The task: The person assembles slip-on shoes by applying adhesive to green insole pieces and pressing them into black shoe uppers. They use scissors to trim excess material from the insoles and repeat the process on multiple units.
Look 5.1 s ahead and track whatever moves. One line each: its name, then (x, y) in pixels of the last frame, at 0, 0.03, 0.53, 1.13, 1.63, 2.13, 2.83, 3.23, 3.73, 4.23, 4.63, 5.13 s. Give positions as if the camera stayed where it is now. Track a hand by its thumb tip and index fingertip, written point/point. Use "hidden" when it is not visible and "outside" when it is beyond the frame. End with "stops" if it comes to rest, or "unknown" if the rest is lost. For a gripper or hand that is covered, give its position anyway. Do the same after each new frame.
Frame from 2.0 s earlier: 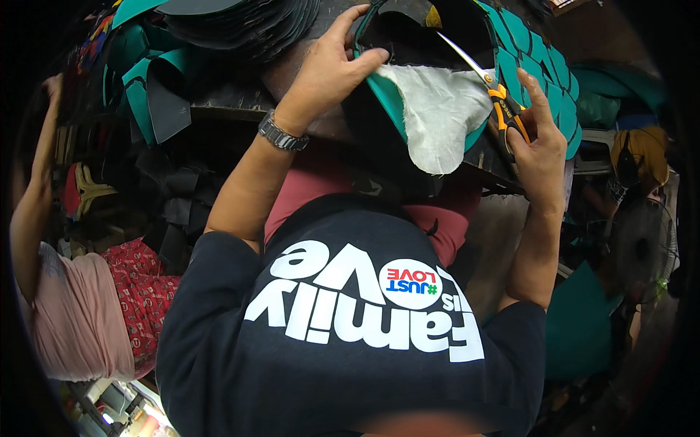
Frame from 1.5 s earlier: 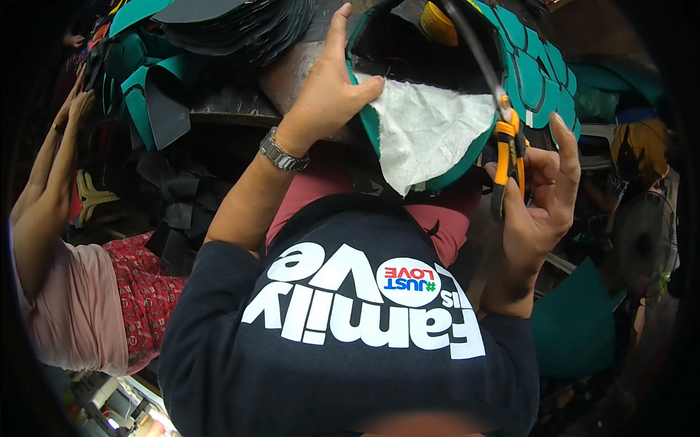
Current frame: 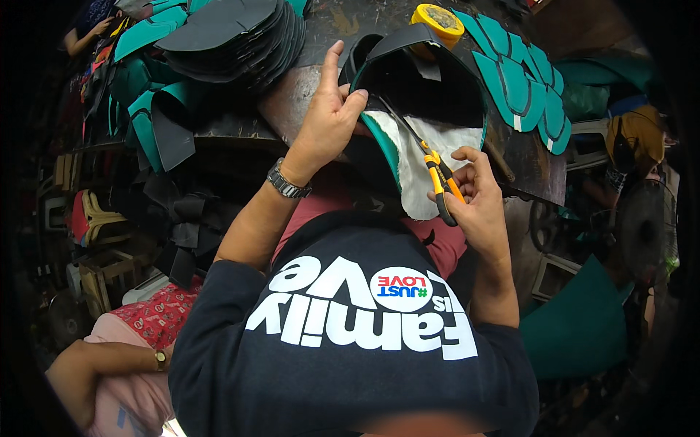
orange-handled scissors: (431, 158) (431, 159) (436, 160) (425, 161) (428, 161) (415, 149) (427, 159) (427, 159) (453, 143) (430, 154) (431, 153) (582, 200)
black shoe upper with green and white lining: (421, 118) (421, 118) (424, 119) (411, 109) (410, 110) (413, 110) (412, 109) (397, 94) (398, 95) (416, 103) (431, 100) (506, 135)
left hand: (364, 94)/(339, 47) (364, 95)/(340, 47) (364, 57)/(380, 20) (338, 71)/(328, 26) (341, 77)/(326, 30) (345, 79)/(331, 32) (345, 79)/(331, 27) (321, 69)/(311, 22) (333, 65)/(315, 25) (342, 50)/(337, 29) (407, 70)/(379, 19) (471, 28)/(472, 18)
right hand: (447, 193)/(453, 153) (447, 195)/(452, 154) (450, 196)/(458, 158) (440, 197)/(445, 157) (434, 198)/(445, 157) (423, 184)/(434, 141) (432, 200)/(444, 150) (432, 196)/(445, 145) (447, 181)/(465, 139) (433, 195)/(455, 141) (439, 193)/(454, 144) (565, 219)/(588, 201)

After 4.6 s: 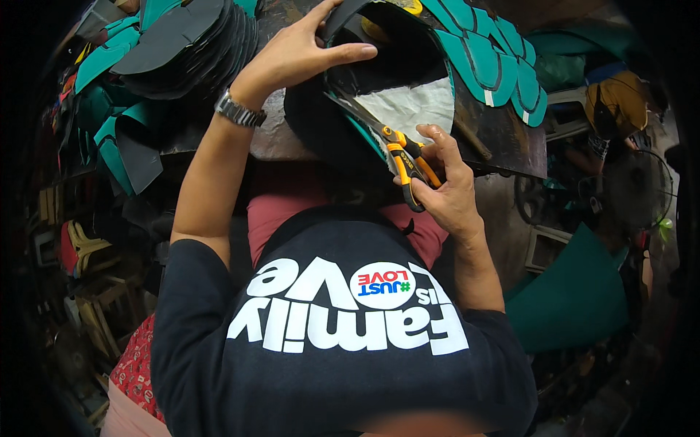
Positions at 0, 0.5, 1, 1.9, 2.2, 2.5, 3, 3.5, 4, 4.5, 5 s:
orange-handled scissors: (395, 140) (565, 172) (563, 203) (444, 159) (436, 150) (430, 145) (429, 141) (454, 117) (479, 90) stops
black shoe upper with green and white lining: (388, 85) (480, 114) (531, 130) stops
black shoe upper with green and white lining: hidden (371, 129) (371, 129) (368, 119) (367, 118) (361, 125) (361, 127) (347, 128) (353, 135) (351, 142) (356, 140)
left hand: (360, 57)/(329, 9) (421, 4)/outside (531, 81)/(508, 43) (399, 72)/(385, 59) (380, 69)/(368, 57) (371, 72)/(360, 62) (369, 73)/(356, 61) (364, 96)/(349, 74) (370, 117)/(362, 89) (373, 127)/(368, 101) (376, 121)/(372, 96)
right hand: (409, 180)/(420, 127) (547, 194)/(572, 172) (548, 212)/(565, 208) (442, 192)/(462, 154) (433, 188)/(456, 147) (430, 177)/(443, 138) (430, 175)/(446, 128) (457, 145)/(478, 106) (395, 118)/(416, 72) (398, 124)/(400, 59) (401, 111)/(417, 55)

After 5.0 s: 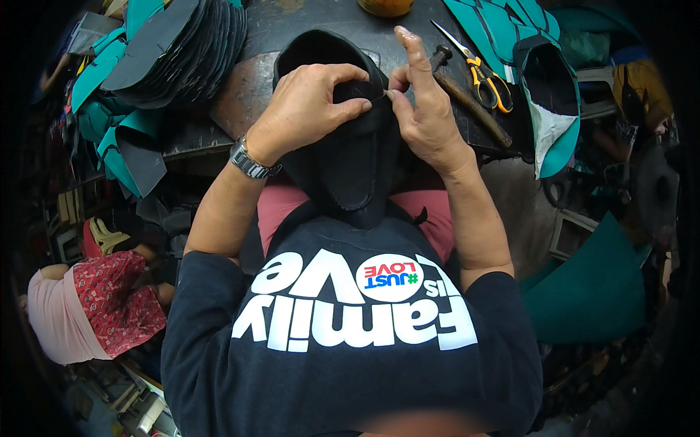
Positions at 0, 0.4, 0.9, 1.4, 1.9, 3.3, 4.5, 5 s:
orange-handled scissors: (474, 63) (474, 63) (474, 63) (474, 63) (470, 63) (360, 122) (394, 132) (377, 135)
black shoe upper with green and white lining: (341, 129) (340, 128) (340, 128) (334, 120) (334, 120) (344, 117) (291, 103) (297, 105)
left hand: (366, 105)/(362, 77) (357, 101)/(347, 76) (359, 101)/(347, 76) (322, 51)/(337, 29) (279, 165)/(284, 171) (287, 107)/(321, 92) (315, 104)/(316, 82) (323, 89)/(331, 82)
right hand: (395, 92)/(403, 28) (449, 59)/(470, 17) (392, 92)/(423, 42) (470, 71)/(481, 44) (496, 92)/(494, 60) (474, 140)/(439, 85) (451, 154)/(443, 96) (449, 150)/(421, 88)

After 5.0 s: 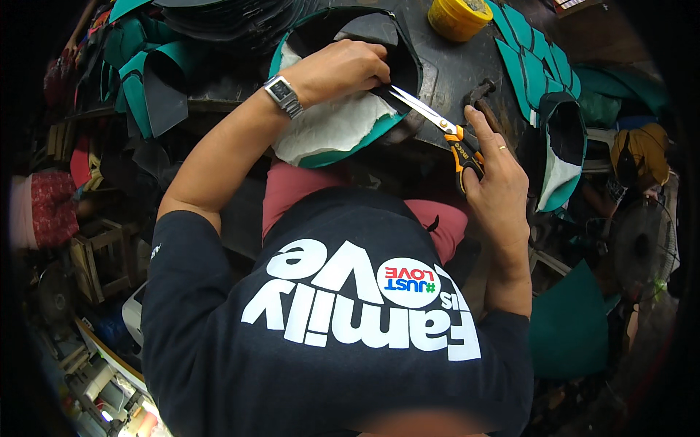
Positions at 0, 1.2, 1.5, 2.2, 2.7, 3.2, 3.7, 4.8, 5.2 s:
orange-handled scissors: (454, 132) (445, 100) (400, 97) (416, 99) (415, 98) (395, 92) (405, 96) (409, 113) (412, 106)
black shoe upper with green and white lining: (345, 90) (340, 89) (358, 92) (371, 96) (370, 97) (374, 95) (374, 96) (376, 93) (379, 93)
left hand: (375, 82)/(384, 79) (275, 72)/(261, 65) (309, 70)/(294, 32) (334, 76)/(339, 65) (341, 56)/(340, 50) (336, 50)/(335, 47) (301, 56)/(307, 58) (325, 88)/(318, 69) (328, 71)/(321, 67)
right hand: (475, 167)/(472, 108) (464, 143)/(480, 75) (424, 137)/(434, 67) (435, 135)/(447, 74) (435, 128)/(444, 67) (422, 119)/(411, 59) (430, 128)/(424, 67) (434, 148)/(435, 82) (436, 141)/(436, 74)

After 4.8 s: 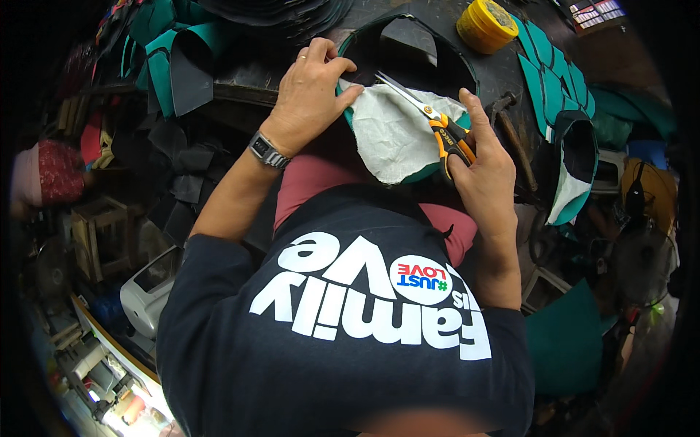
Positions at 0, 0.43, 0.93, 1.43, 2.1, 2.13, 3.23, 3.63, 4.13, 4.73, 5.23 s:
orange-handled scissors: (436, 118) (442, 114) (434, 110) (432, 114) (470, 94) (478, 95) (551, 171) (540, 147) (530, 116) (540, 133) (540, 133)
black shoe upper with green and white lining: (405, 96) (408, 96) (408, 97) (413, 98) (448, 93) (452, 94) (461, 87) (403, 87) (407, 81) (418, 97) (420, 95)
left hand: (356, 87)/(350, 67) (360, 70)/(353, 65) (365, 71)/(359, 63) (365, 71)/(360, 66) (416, 64)/(423, 69) (419, 67)/(423, 68) (498, 72)/(478, 38) (458, 42)/(450, 26) (384, 147)/(403, 101) (366, 111)/(356, 68) (385, 83)/(390, 61)
right hand: (456, 155)/(463, 91) (460, 148)/(466, 84) (451, 145)/(458, 84) (446, 146)/(450, 88) (473, 132)/(498, 75) (480, 135)/(509, 79) (518, 195)/(561, 142) (533, 166)/(558, 136) (520, 131)/(549, 105) (466, 70)/(484, 31) (486, 78)/(516, 43)

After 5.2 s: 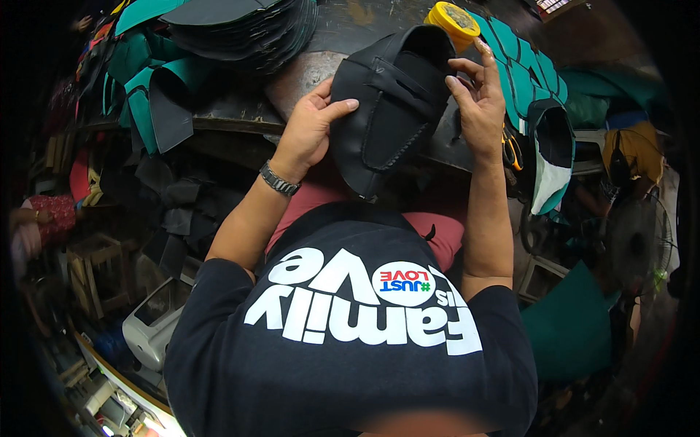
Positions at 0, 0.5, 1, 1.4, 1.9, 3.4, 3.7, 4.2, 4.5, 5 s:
orange-handled scissors: (507, 142) (498, 120) (499, 124) (503, 121) (463, 124) (497, 114) stops
black shoe upper with green and white lining: (551, 154) (551, 154) (551, 154) (551, 154) (551, 154) (555, 153) (557, 133) (375, 76) (370, 84) (371, 104)
black shoe upper with green and white lining: (388, 109) (374, 110) (379, 112) (393, 113) (399, 118) (365, 111) stops
left hand: (354, 102)/(357, 79) (323, 88)/(349, 91) (326, 85)/(355, 85) (338, 80)/(368, 78) (354, 83)/(380, 81) (318, 94)/(329, 85) (321, 99)/(296, 64) (310, 80)/(323, 52) (325, 92)/(312, 65) (329, 97)/(319, 62)
right hand: (452, 82)/(477, 43) (504, 131)/(510, 108) (509, 149)/(512, 122) (508, 165)/(531, 124) (491, 163)/(475, 121) (528, 130)/(545, 104) (555, 146)/(577, 115) (447, 51)/(495, 21) (423, 68)/(465, 41) (442, 79)/(486, 50)

